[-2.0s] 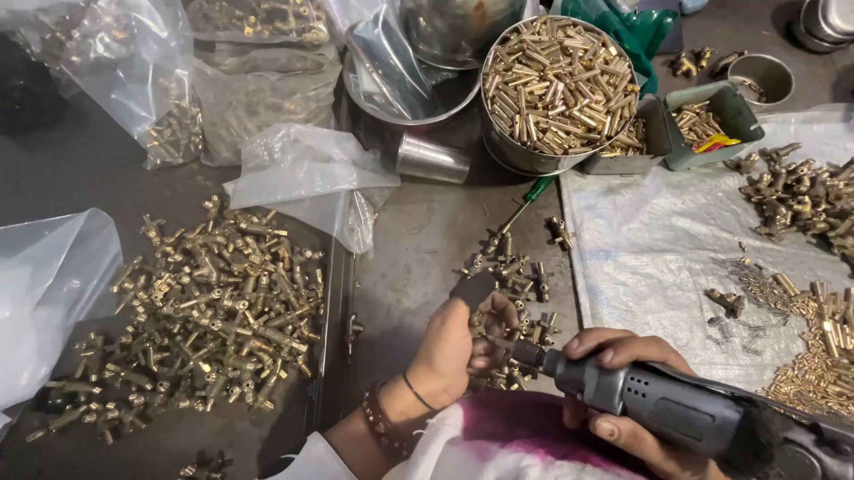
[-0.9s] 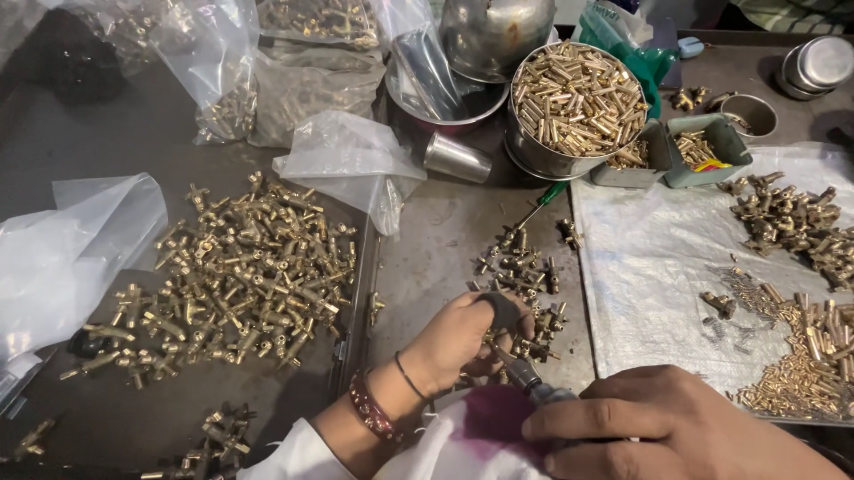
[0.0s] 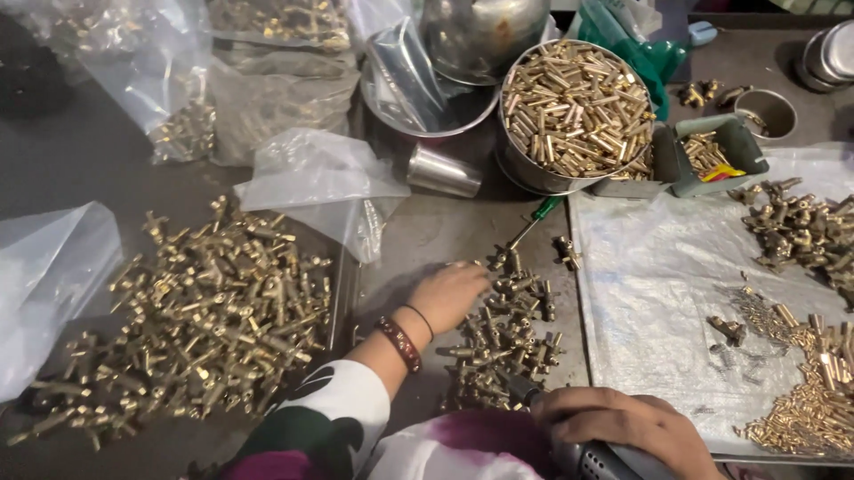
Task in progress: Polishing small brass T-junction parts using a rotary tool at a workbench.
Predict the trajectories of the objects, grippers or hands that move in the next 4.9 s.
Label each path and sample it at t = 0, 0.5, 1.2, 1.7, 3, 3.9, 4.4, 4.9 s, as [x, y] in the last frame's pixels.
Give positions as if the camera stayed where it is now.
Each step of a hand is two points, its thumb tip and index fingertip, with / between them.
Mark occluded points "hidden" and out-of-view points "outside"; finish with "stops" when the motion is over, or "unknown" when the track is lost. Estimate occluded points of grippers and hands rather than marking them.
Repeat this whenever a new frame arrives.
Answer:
grey and black rotary tool: [607, 457] [641, 440] outside outside [628, 407] outside [712, 446] [684, 431]
brass T-junction part: [496, 263] [420, 296] [473, 399] [480, 398] hidden hidden hidden hidden
brass T-junction part: hidden hidden [505, 280] [505, 280] [481, 260] [485, 366] [496, 380] [469, 361]
left hand: [466, 294]/[490, 289] [415, 304]/[422, 285] [475, 357]/[501, 394] [488, 366]/[509, 384] [467, 268]/[473, 250] [490, 320]/[514, 362] [486, 336]/[516, 351] [452, 338]/[477, 317]
right hand: [587, 463]/[565, 435] [556, 450]/[577, 400] outside/[617, 436] outside [549, 418]/[574, 367] outside/[619, 445] [661, 459]/[649, 384] [612, 452]/[613, 379]

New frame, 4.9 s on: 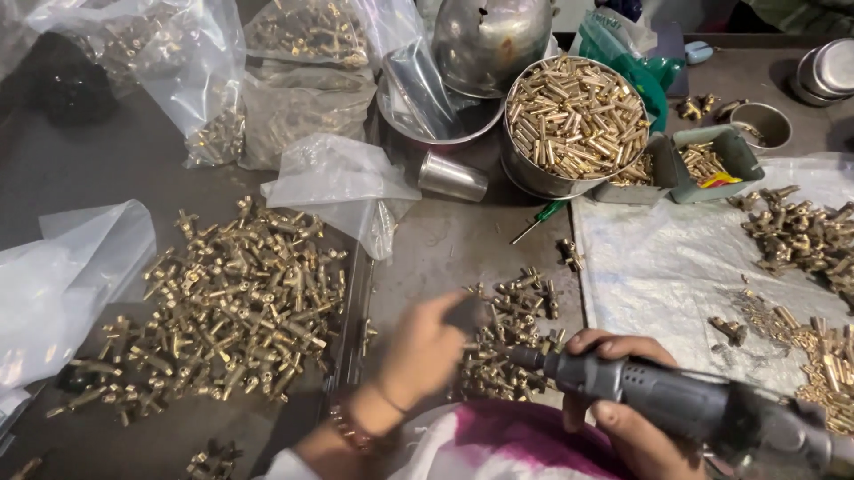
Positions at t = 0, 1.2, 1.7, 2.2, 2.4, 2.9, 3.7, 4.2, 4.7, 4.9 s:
grey and black rotary tool: [671, 397] [638, 403] [670, 443] [664, 376] [657, 364] [652, 352] [667, 368] [670, 375] [630, 394] [603, 402]
brass T-junction part: hidden [468, 331] [472, 360] [475, 350] [478, 348] [482, 336] [486, 352] [487, 358] hidden hidden
left hand: [454, 320]/[478, 301] [474, 301]/[492, 323] [470, 313]/[500, 346] [464, 323]/[491, 318] [466, 321]/[495, 315] [470, 317]/[497, 307] [468, 336]/[499, 319] [472, 341]/[502, 326] [335, 260]/[332, 240] [492, 277]/[496, 246]
right hand: [603, 418]/[605, 353] [569, 414]/[577, 360] [602, 465]/[612, 392] [624, 388]/[604, 338] [624, 371]/[601, 329] [621, 356]/[600, 318] [634, 370]/[610, 329] [632, 384]/[610, 334] [554, 407]/[564, 359] [539, 419]/[543, 371]

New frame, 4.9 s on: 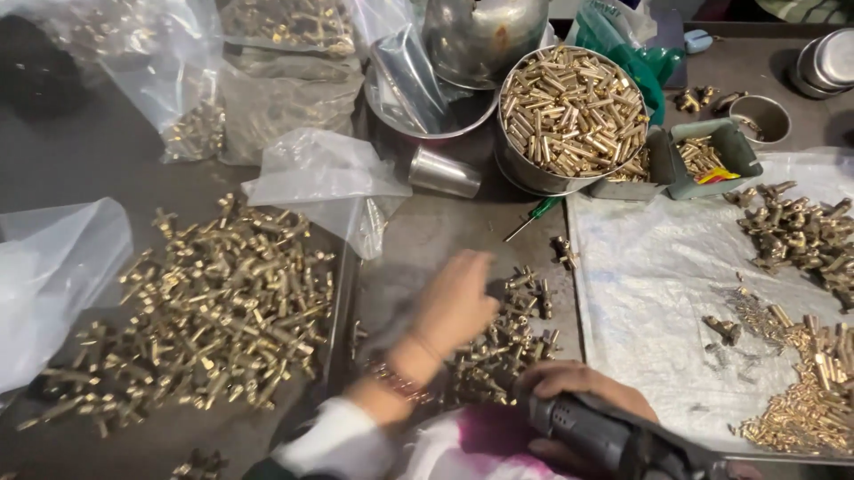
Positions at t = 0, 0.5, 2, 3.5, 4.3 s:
grey and black rotary tool: [600, 432] [631, 384] outside [679, 446] outside
brass T-junction part: hidden [495, 282] [494, 365] hidden hidden
brass T-junction part: hidden hidden hidden [494, 351] [491, 369]
left hand: [485, 293]/[489, 260] [502, 255]/[511, 260] [487, 335]/[502, 345] [493, 316]/[516, 342] [491, 339]/[512, 357]
right hand: [534, 447]/[539, 398] [563, 388]/[580, 344] outside [607, 458]/[622, 395] outside

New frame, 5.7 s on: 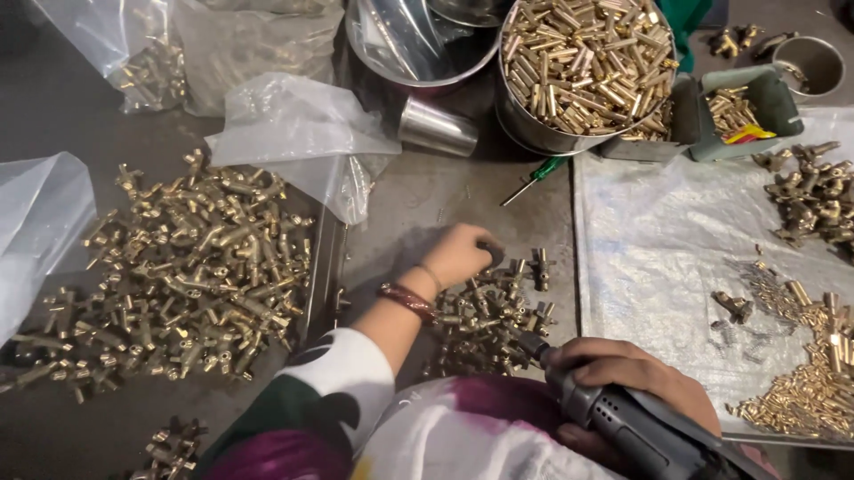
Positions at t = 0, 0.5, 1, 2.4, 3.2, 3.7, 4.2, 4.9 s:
grey and black rotary tool: [636, 428] [632, 455] outside [587, 437] [617, 452] outside outside [632, 460]
brass T-junction part: [488, 268] [466, 317] [458, 357] hidden hidden hidden hidden hidden
brass T-junction part: hidden hidden hidden [505, 269] [462, 327] [467, 355] [457, 351] [457, 340]
left hand: [484, 258]/[491, 247] [470, 285]/[484, 310] [456, 302]/[484, 348] [488, 279]/[497, 266] [463, 295]/[468, 311] [469, 322]/[485, 351] [454, 306]/[483, 337] [448, 313]/[476, 319]
right hand: [555, 426]/[581, 376] [554, 448]/[571, 392] outside/[568, 455] [510, 441]/[530, 388] [540, 448]/[560, 396] outside/[571, 443] outside/[566, 442] [553, 468]/[578, 403]

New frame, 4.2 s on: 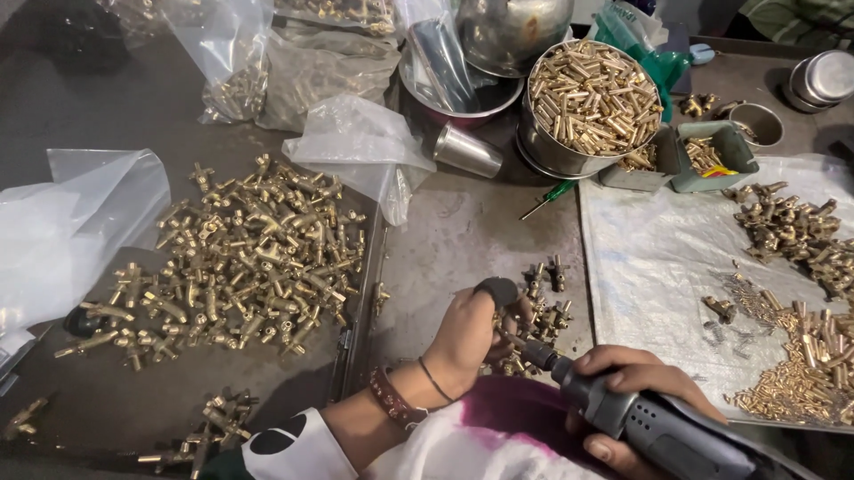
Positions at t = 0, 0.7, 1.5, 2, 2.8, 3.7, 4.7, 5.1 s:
grey and black rotary tool: [660, 427] [669, 392] [660, 385] [673, 373] [661, 389] [661, 390] [663, 396] [668, 393]
left hand: [499, 287]/[525, 314] [492, 296]/[518, 299] [482, 290]/[508, 292] [488, 292]/[512, 294] [490, 285]/[514, 299] [488, 288]/[510, 298] [489, 276]/[513, 301] [492, 275]/[517, 303]
right hand: [588, 437]/[612, 384] [601, 410]/[620, 352] [592, 400]/[612, 342] [610, 388]/[622, 328] [597, 401]/[614, 342] [597, 401]/[613, 342] [598, 408]/[615, 353] [605, 406]/[619, 348]

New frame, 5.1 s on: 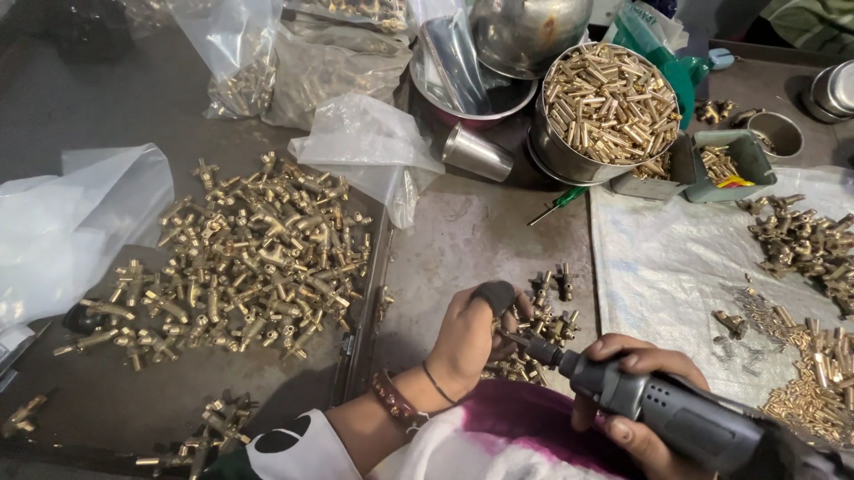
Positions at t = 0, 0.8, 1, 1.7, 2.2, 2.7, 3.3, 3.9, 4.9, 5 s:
grey and black rotary tool: [681, 415] [684, 398] [669, 407] [630, 439] [657, 431] [679, 438] [642, 479] [655, 463] [654, 420] [678, 417]
brass T-junction part: hidden hidden [473, 306] [471, 300] [489, 311] [502, 343] [508, 349] hidden hidden hidden
left hand: [500, 284]/[525, 313] [495, 315]/[522, 315] [340, 255]/[354, 229] [452, 310]/[460, 302] [483, 281]/[495, 281] [494, 299]/[507, 326] [500, 314]/[524, 331] [397, 229]/[397, 215] [472, 284]/[481, 276] [486, 296]/[494, 301]
right hand: [614, 425]/[630, 365] [622, 413]/[633, 350] [603, 417]/[621, 362] [559, 439]/[579, 392] [583, 430]/[606, 379] [610, 445]/[629, 383] outside/[598, 440] [576, 458]/[603, 411] [586, 421]/[607, 375] [610, 426]/[627, 368]

